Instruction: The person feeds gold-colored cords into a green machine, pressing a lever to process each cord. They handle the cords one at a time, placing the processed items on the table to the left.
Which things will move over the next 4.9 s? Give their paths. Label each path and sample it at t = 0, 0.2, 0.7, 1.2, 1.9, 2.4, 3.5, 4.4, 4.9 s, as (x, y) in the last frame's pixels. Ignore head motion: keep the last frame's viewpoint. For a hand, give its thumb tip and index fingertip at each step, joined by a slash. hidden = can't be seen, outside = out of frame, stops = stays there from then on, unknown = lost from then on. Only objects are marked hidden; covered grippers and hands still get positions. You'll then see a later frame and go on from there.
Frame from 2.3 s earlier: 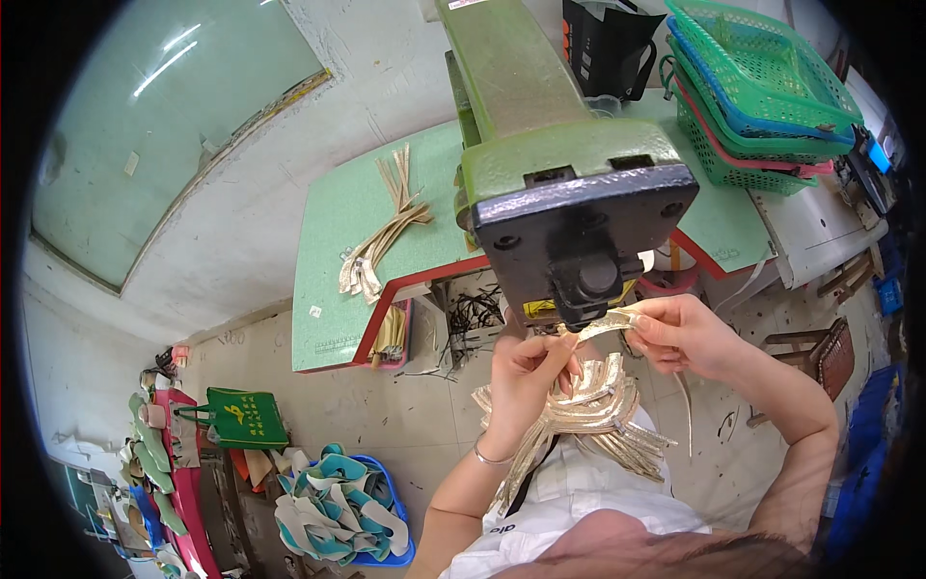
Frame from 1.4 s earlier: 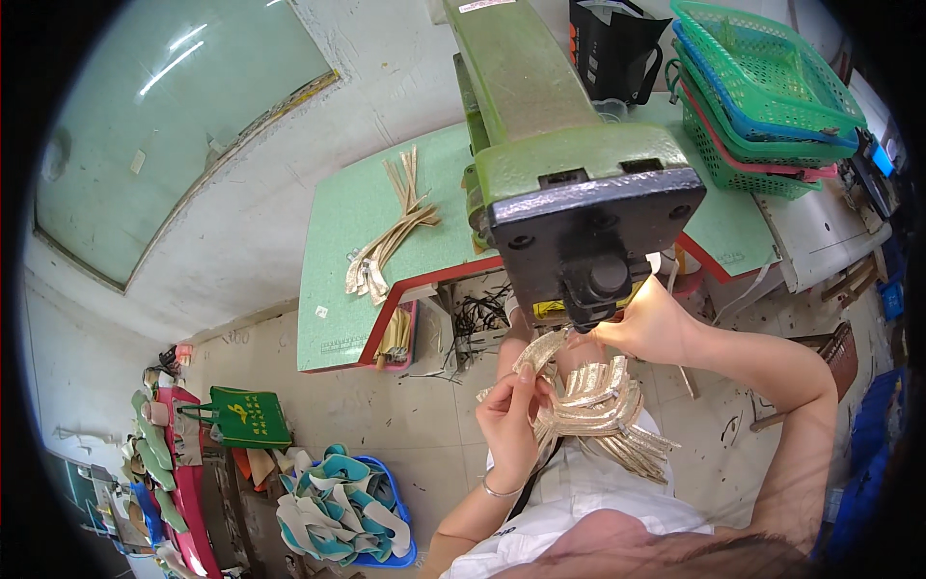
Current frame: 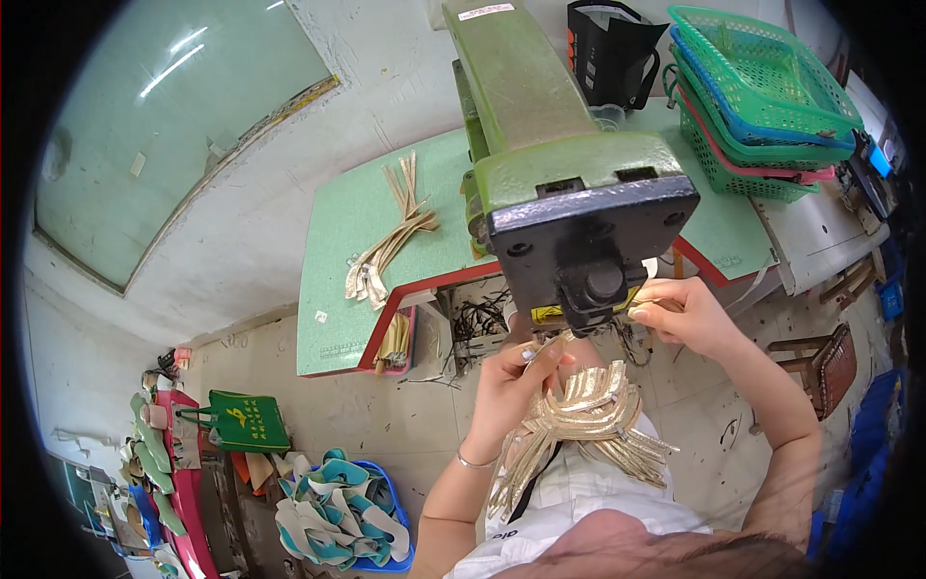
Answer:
gold strap: (567, 336) (557, 342) (555, 342) (561, 346) (392, 198) hidden hidden hidden hidden
gold strap: hidden hidden hidden hidden hidden hidden (592, 337) (517, 344) (497, 331)
left hand: (553, 349)/(565, 363) (524, 368)/(540, 376) (506, 364)/(501, 355) (546, 350)/(545, 363) (372, 215)/(369, 220) (539, 401)/(529, 387) (540, 351)/(553, 359) (571, 402)/(567, 371) (564, 350)/(579, 356)
right hand: (639, 315)/(624, 309) (621, 329)/(615, 337) (584, 338)/(584, 335) (610, 336)/(615, 348) (573, 407)/(575, 399) (561, 433)/(566, 419) (611, 313)/(600, 287) (602, 321)/(585, 301) (590, 336)/(564, 292)

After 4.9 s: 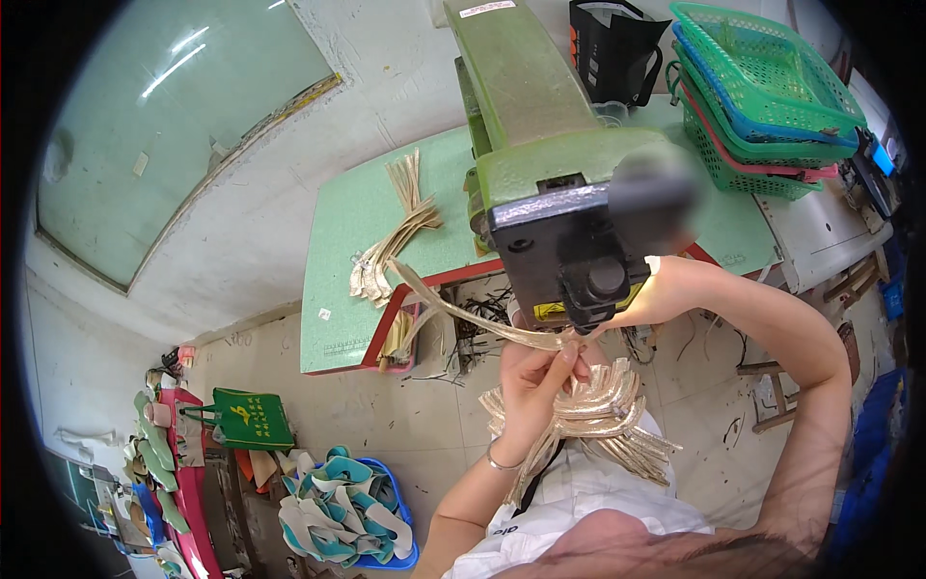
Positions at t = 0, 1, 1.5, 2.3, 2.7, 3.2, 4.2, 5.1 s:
gold strap: (499, 329) (613, 335) (612, 329) (549, 347) (585, 329) (573, 333) (560, 340) (379, 206)
left hand: (567, 348)/(581, 354) (575, 361)/(582, 362) (568, 353)/(576, 352) (537, 350)/(534, 346) (543, 360)/(541, 367) (554, 350)/(556, 349) (548, 354)/(543, 346) (369, 220)/(370, 229)
right hand: (592, 334)/(566, 289) (639, 320)/(648, 362) (641, 312)/(645, 347) (580, 332)/(576, 302) (638, 279)/(633, 270) (645, 299)/(639, 313) (575, 334)/(574, 325) (584, 404)/(581, 401)

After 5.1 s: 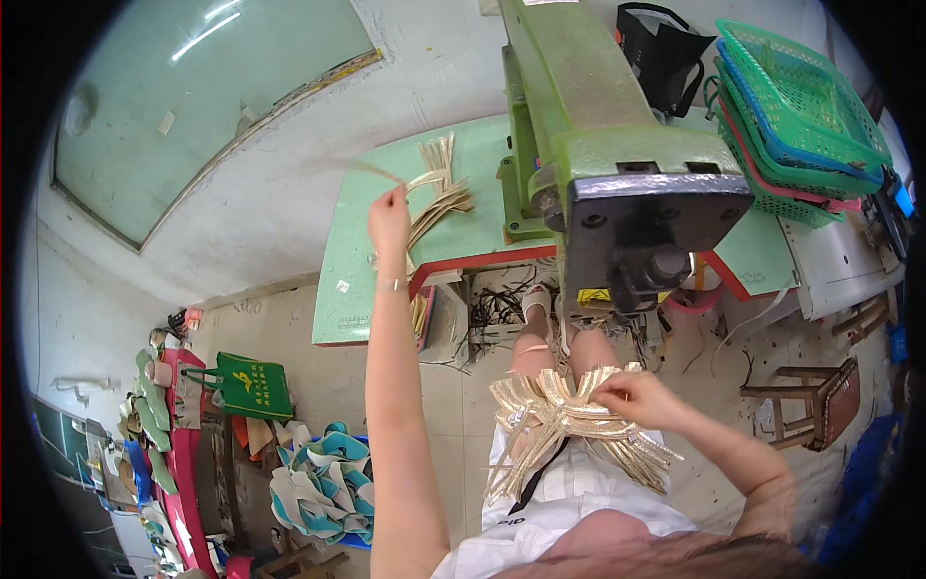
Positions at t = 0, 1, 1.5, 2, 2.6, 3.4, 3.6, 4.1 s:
gold strap: hidden (581, 379) (635, 323) (563, 334) (534, 330) (536, 340) (572, 388) (639, 330)
left hand: (404, 195)/(404, 204) (560, 367)/(561, 371) (590, 339)/(601, 348) (500, 308)/(510, 317) (626, 342)/(632, 342) (523, 347)/(541, 363) (588, 411)/(599, 418) (601, 343)/(602, 358)
right hand: (598, 401)/(595, 399) (604, 398)/(604, 390) (649, 311)/(642, 280) (642, 310)/(628, 287) (620, 328)/(599, 290) (607, 351)/(604, 323) (590, 376)/(579, 363) (674, 304)/(678, 353)

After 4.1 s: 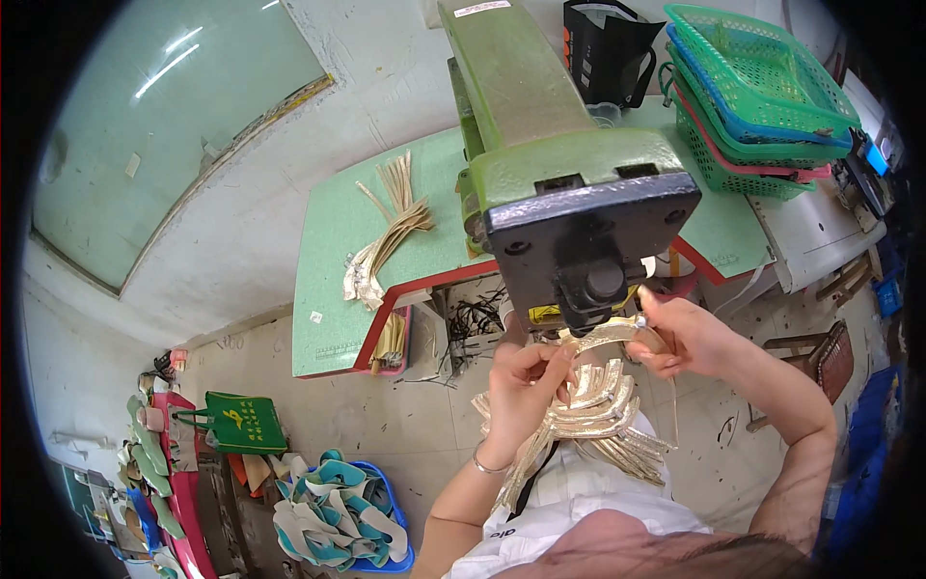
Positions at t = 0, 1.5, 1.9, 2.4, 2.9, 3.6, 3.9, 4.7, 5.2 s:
gold strap: (608, 333) (587, 327) (565, 334) (532, 349) (559, 338) (540, 345) (553, 338) (565, 340) (561, 338)
left hand: (569, 351)/(573, 365) (538, 357)/(539, 355) (544, 350)/(550, 352) (484, 382)/(493, 384) (535, 364)/(536, 357) (498, 366)/(504, 368) (542, 355)/(533, 339) (547, 342)/(535, 355) (541, 346)/(537, 349)
right hand: (640, 302)/(650, 351) (638, 295)/(614, 331) (635, 310)/(613, 303) (584, 342)/(579, 350) (598, 329)/(600, 347) (580, 341)/(578, 340) (583, 341)/(579, 333) unknown

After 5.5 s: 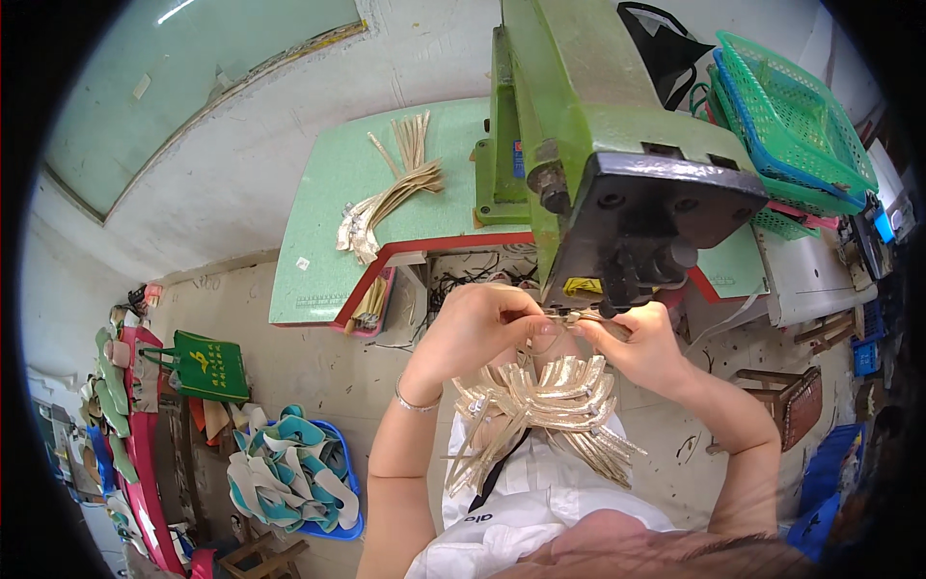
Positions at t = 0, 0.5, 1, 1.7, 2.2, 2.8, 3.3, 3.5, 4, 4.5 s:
gold strap: (564, 320) (564, 322) (566, 326) (560, 326) (419, 258) hidden hidden hidden hidden hidden
gold strap: hidden hidden hidden hidden hidden hidden (535, 384) (562, 365) (605, 319) (533, 323)
left hand: (545, 327)/(534, 316) (547, 332)/(537, 330) (550, 337)/(554, 356) (538, 341)/(545, 360) (394, 262)/(410, 258) (436, 216)/(429, 202) (523, 375)/(521, 371) (535, 359)/(537, 361) (558, 332)/(566, 340) (466, 286)/(475, 296)
right hand: (586, 327)/(583, 321) (582, 318)/(579, 299) (603, 331)/(616, 351) (603, 323)/(595, 344) (564, 356)/(554, 372) (557, 403)/(558, 395) (545, 400)/(549, 392) (589, 377)/(588, 372) (625, 304)/(619, 277) (627, 298)/(610, 271)

